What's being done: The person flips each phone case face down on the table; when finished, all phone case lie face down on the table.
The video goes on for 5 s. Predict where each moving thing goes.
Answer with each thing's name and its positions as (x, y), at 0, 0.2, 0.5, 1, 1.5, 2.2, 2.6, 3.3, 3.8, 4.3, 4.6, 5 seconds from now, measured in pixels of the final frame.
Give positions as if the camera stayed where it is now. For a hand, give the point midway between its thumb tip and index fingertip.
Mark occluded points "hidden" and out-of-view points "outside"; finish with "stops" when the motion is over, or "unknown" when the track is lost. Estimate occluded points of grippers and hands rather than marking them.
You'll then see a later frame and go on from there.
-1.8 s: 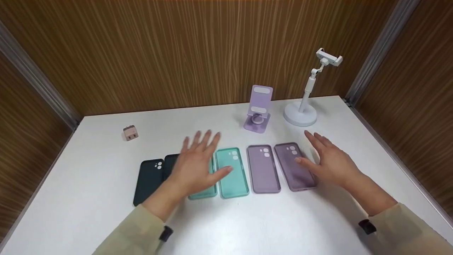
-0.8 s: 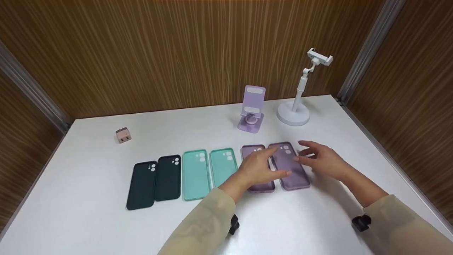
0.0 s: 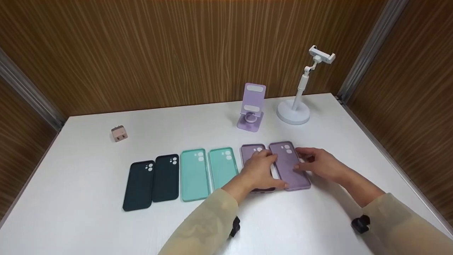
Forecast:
dark purple phone case: (290, 166) (290, 165) (290, 165) (290, 164) (290, 162) (289, 162) (287, 161) (283, 160) (284, 158) (288, 157) (289, 159) (290, 161)
left hand: (286, 167) (286, 167) (286, 167) (288, 166) (302, 162) (297, 155) (294, 155) (290, 154) (289, 151) (283, 152) stops
right hand: (298, 156) (297, 156) (299, 156) (301, 152) (303, 149) (299, 148) (295, 148) (290, 152) (291, 152) (296, 150) stops

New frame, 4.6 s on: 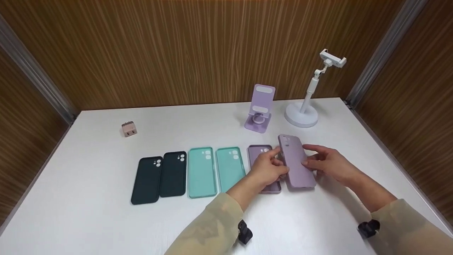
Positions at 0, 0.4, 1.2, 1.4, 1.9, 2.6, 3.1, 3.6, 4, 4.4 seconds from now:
left hand: (288, 156) (289, 157) (289, 158) (289, 158) (276, 151) (261, 169) (262, 171) stops
right hand: (306, 153) (307, 154) (306, 157) (307, 157) (305, 153) (281, 159) (278, 161) (277, 161) (277, 159) (279, 155)

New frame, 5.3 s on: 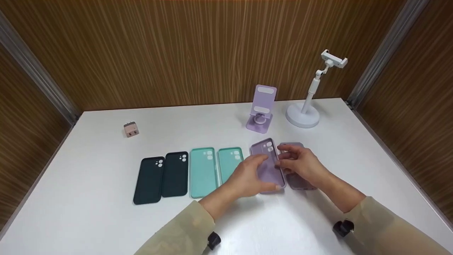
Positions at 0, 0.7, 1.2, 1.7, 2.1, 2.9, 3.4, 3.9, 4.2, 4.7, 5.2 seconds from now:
light purple phone case: (268, 166) (267, 165) (264, 163) (264, 163) (264, 163) (268, 155) (269, 156) (268, 160) (268, 162) stops
left hand: (276, 168) (278, 163) (274, 158) (275, 158) (273, 156) (269, 148) (261, 149) (260, 152) (260, 154) stops
right hand: (281, 153) (280, 152) (274, 150) (271, 149) (271, 148) (273, 147) (280, 143) (280, 147) (280, 149) stops

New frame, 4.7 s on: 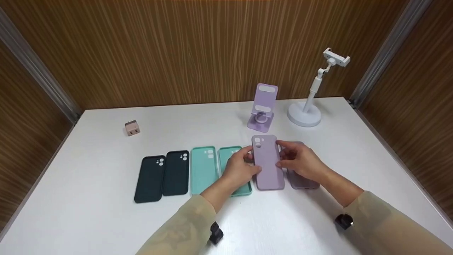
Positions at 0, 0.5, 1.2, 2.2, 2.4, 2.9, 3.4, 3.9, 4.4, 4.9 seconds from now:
left hand: (261, 155) (261, 156) (262, 157) (233, 160) (231, 166) (232, 172) (234, 174) stops
right hand: (280, 150) (280, 151) (279, 153) (262, 151) (254, 155) (249, 161) (248, 163) (248, 161) (251, 157) (251, 156)

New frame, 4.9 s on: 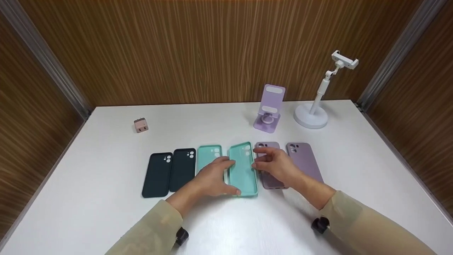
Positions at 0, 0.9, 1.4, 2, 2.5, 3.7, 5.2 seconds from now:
mint green phone case: (243, 169) (246, 168) (249, 166) (246, 164) (243, 163) (242, 157) (242, 163)
left hand: (241, 173) (256, 169) (256, 163) (253, 159) (252, 157) (240, 150) (236, 156)
right hand: (257, 156) (260, 154) (261, 149) (253, 148) (250, 147) (254, 150) (256, 153)

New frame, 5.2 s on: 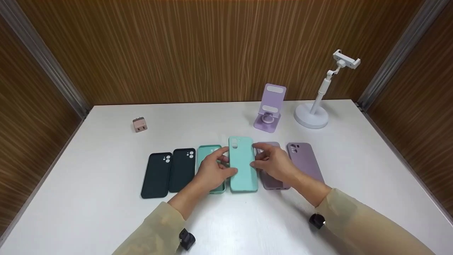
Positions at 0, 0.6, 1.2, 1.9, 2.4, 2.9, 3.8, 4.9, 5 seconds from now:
left hand: (237, 157) (237, 157) (235, 159) (236, 159) (236, 159) (219, 155) (209, 170) (212, 175) (211, 175)
right hand: (256, 153) (256, 153) (255, 156) (255, 157) (255, 157) (248, 153) (225, 163) stops

